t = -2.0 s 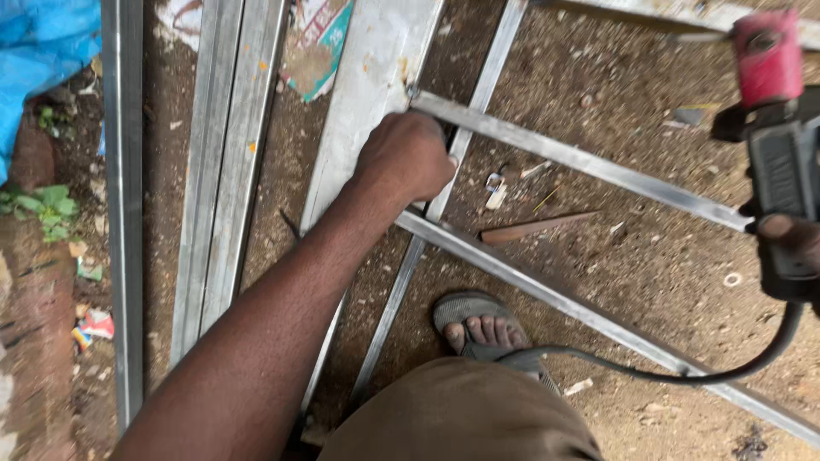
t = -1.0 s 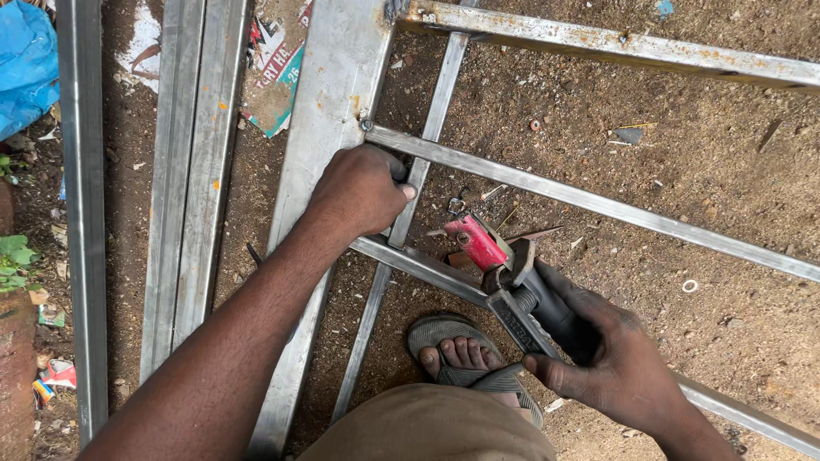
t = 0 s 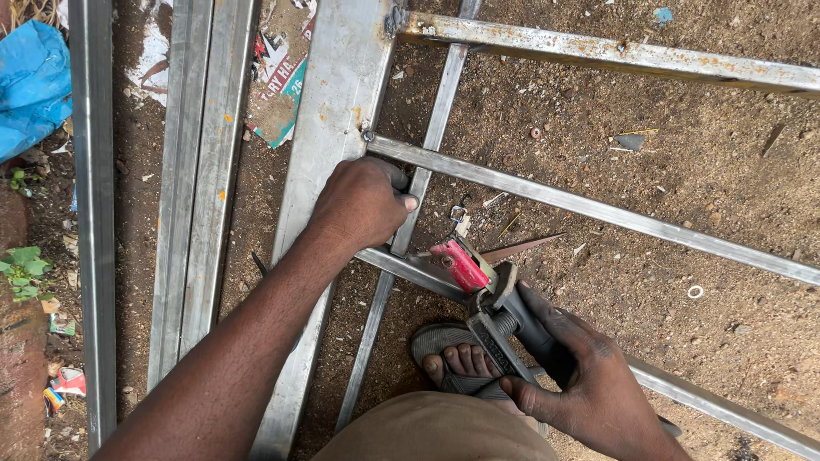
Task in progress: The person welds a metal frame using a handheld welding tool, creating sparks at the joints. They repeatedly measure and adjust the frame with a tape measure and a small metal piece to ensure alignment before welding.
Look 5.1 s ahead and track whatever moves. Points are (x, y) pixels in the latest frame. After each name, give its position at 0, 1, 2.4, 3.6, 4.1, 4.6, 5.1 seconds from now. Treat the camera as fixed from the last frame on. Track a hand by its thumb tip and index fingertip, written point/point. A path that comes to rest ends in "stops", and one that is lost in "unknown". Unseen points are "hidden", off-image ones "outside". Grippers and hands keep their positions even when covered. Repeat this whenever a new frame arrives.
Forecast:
red and black welding electrode holder: (504, 311) (496, 305) (488, 303) (539, 303) (517, 308) (639, 233) (706, 172)
long thin steel bar: (406, 228) (409, 216) (406, 221) (417, 188) (421, 186) stops
left hand: (414, 203)/(404, 195) (413, 206)/(404, 196) (411, 207)/(400, 198) (405, 220)/(393, 212) (409, 214)/(397, 202) stops
right hand: (499, 391)/(529, 285) (498, 389)/(520, 294) (491, 388)/(517, 290) (552, 355)/(563, 277) (530, 366)/(548, 286) (649, 306)/(677, 220) (722, 194)/(722, 148)

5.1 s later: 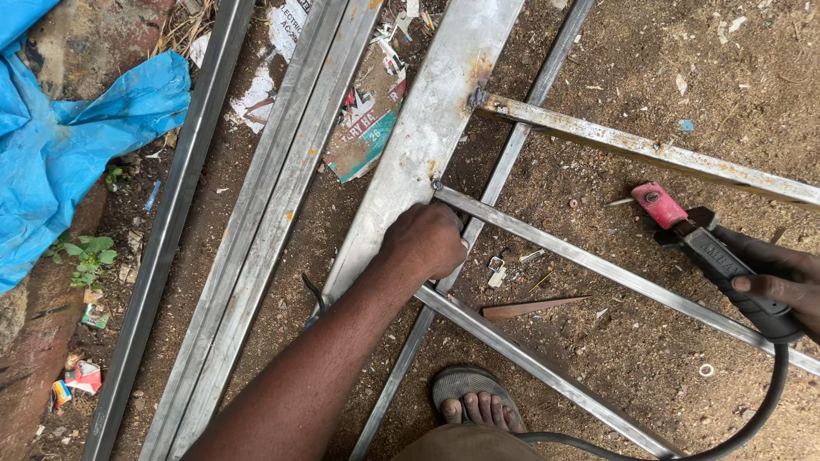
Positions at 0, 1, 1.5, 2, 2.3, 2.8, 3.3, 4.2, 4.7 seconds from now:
rusty tapered metal piece: (523, 307) (523, 307) (523, 307) (523, 307) (523, 307) (523, 307) (523, 307) (523, 307) (502, 243)
long thin steel bar: (474, 230) (485, 203) (478, 194) (486, 188) (485, 188) (485, 193) (456, 267) stops
left hand: (453, 253)/(442, 247) (455, 255)/(442, 247) (458, 262)/(430, 246) (459, 258)/(435, 247) (457, 260)/(437, 249) (466, 262)/(436, 248) (348, 319)/(324, 271) (386, 354)/(361, 309) (449, 287)/(445, 257)
right hand: (725, 282)/(724, 242) (640, 320)/(644, 311) (550, 385)/(553, 365) (528, 387)/(518, 352) (526, 385)/(519, 348) (520, 390)/(508, 353) (462, 395)/(453, 364) (531, 310)/(535, 296) (524, 269)/(531, 253)

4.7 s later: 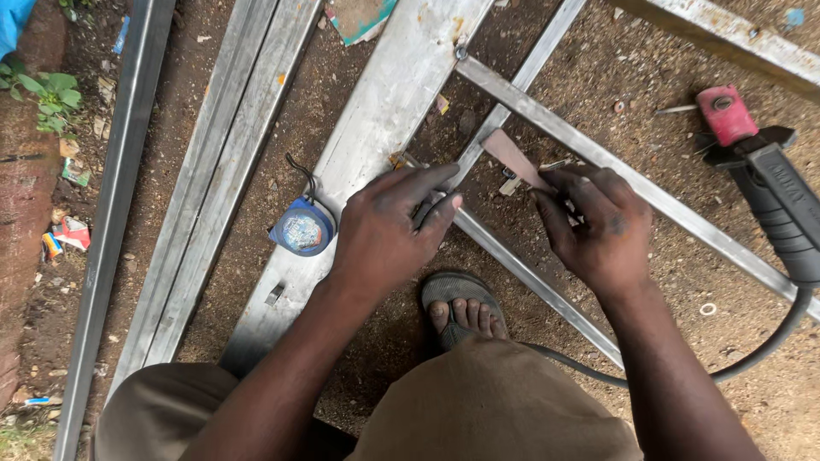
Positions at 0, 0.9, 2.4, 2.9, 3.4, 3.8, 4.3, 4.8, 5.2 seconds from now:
blue tape measure: (302, 229) (302, 229) (302, 229) (302, 229) (302, 229) (302, 229) (302, 229) (295, 273) (430, 339)
rusty tapered metal piece: (519, 163) (506, 142) (496, 136) (498, 138) (516, 176) (526, 211) (524, 220) stops
left hand: (455, 203)/(453, 169) (469, 152)/(475, 125) (476, 164)/(467, 117) (476, 163)/(468, 108) (478, 165)/(467, 107) (475, 164)/(464, 106) (432, 176)/(412, 124) (316, 294)/(265, 238) (423, 368)/(420, 325)
right hand: (540, 194)/(551, 176) (533, 162)/(526, 158) (525, 164)/(521, 151) (522, 160)/(517, 148) (534, 178)/(538, 183) (530, 241)/(543, 238) (476, 286)/(478, 280) (356, 340)/(337, 282) (436, 372)/(402, 323)

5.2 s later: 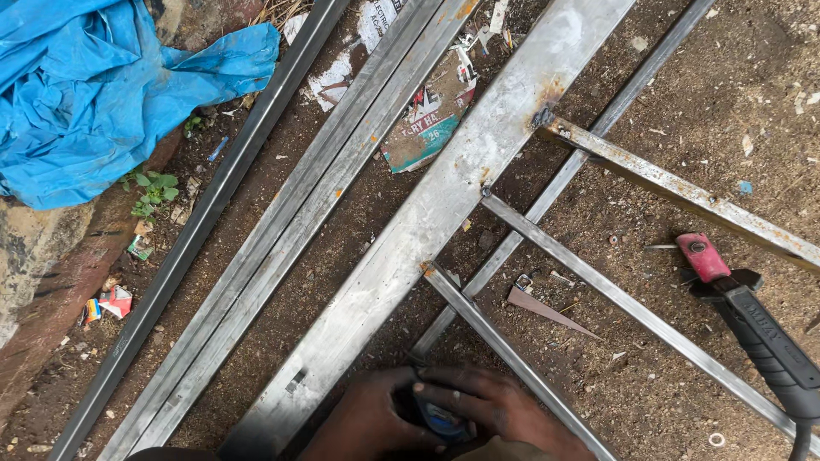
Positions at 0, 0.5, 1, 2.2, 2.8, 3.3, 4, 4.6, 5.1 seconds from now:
blue tape measure: (442, 416) (511, 401) (486, 360) (488, 364) (510, 326) (509, 322) (514, 319) (514, 318) (534, 286)
left hand: (436, 442)/(435, 400) (396, 326)/(389, 323) (401, 345)/(394, 326) (402, 309)/(399, 303) (395, 296)/(398, 285) (397, 294)/(399, 283) (395, 295)/(398, 284) (399, 290)/(401, 283) (477, 259)/(456, 219)
right hand: (447, 450)/(420, 395) (493, 419)/(479, 384) (462, 377)/(447, 340) (479, 383)/(453, 343) (510, 341)/(489, 306) (502, 334)/(487, 307) (503, 329)/(490, 307) (514, 331)/(495, 304) (547, 308)/(528, 273)

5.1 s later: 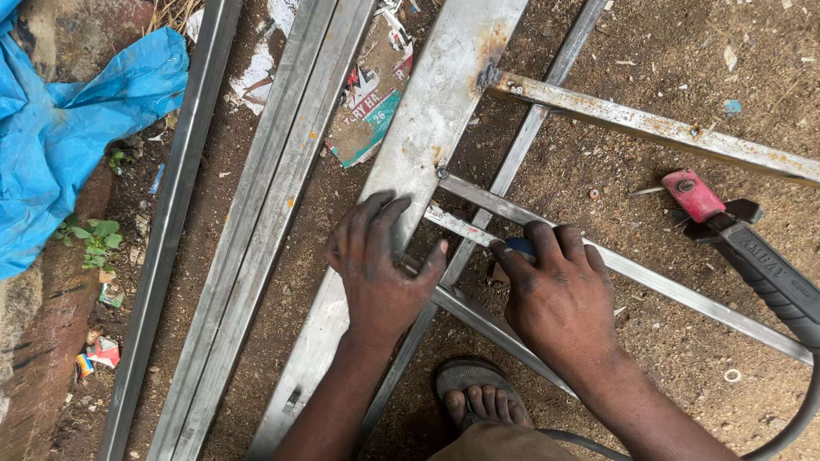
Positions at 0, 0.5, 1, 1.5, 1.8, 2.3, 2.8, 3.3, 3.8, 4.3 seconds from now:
blue tape measure: (519, 250) (519, 240) (519, 244) (520, 242) (560, 260) hidden hidden hidden hidden hidden
rusty tapered metal piece: (497, 271) (497, 271) (497, 271) (497, 271) (497, 271) (512, 269) (501, 247) (466, 208) (455, 204) (454, 203)
left hand: (442, 244)/(409, 206) (469, 258)/(434, 248) (469, 249)/(441, 243) (468, 245)/(446, 244) (468, 244)/(444, 246) (471, 243)/(443, 248) (469, 238)/(443, 243) (460, 237)/(443, 238) stops
right hand: (528, 281)/(502, 246) (518, 265)/(496, 246) (518, 264)/(495, 246) (518, 261)/(498, 245) (540, 293)/(528, 276) (529, 293)/(537, 267) (513, 264)/(520, 247) (489, 224)/(482, 213) (481, 217)/(470, 213) (484, 220)/(476, 216)

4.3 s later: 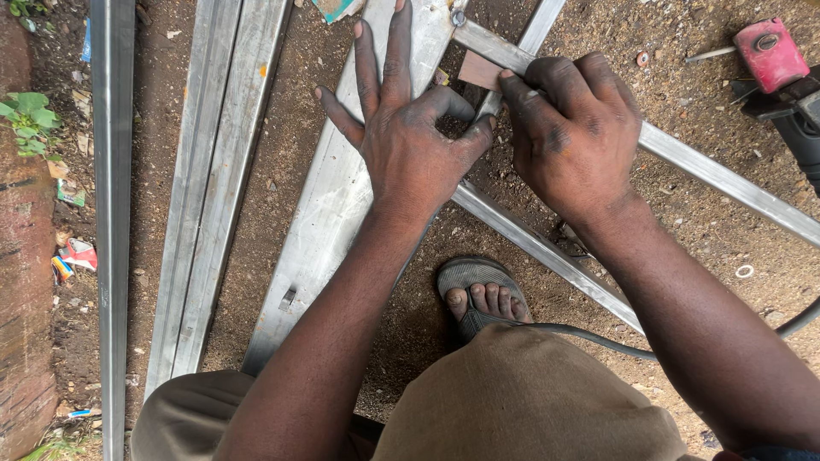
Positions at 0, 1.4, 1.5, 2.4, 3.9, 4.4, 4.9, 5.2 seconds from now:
rusty tapered metal piece: (482, 72) (480, 70) (480, 69) (482, 74) (508, 104) (604, 133) stops
left hand: (482, 125)/(459, 124) (482, 125)/(458, 122) (482, 125)/(458, 122) (483, 125)/(458, 120) (484, 132)/(456, 123) (448, 124)/(453, 126) (473, 132)/(452, 121) (476, 124)/(454, 114)
right hand: (521, 92)/(511, 87) (521, 101)/(508, 84) (525, 102)/(508, 84) (510, 95)/(513, 90) (537, 102)/(529, 117) (489, 143)/(483, 159) (474, 112)/(470, 122) (476, 106)/(470, 124)

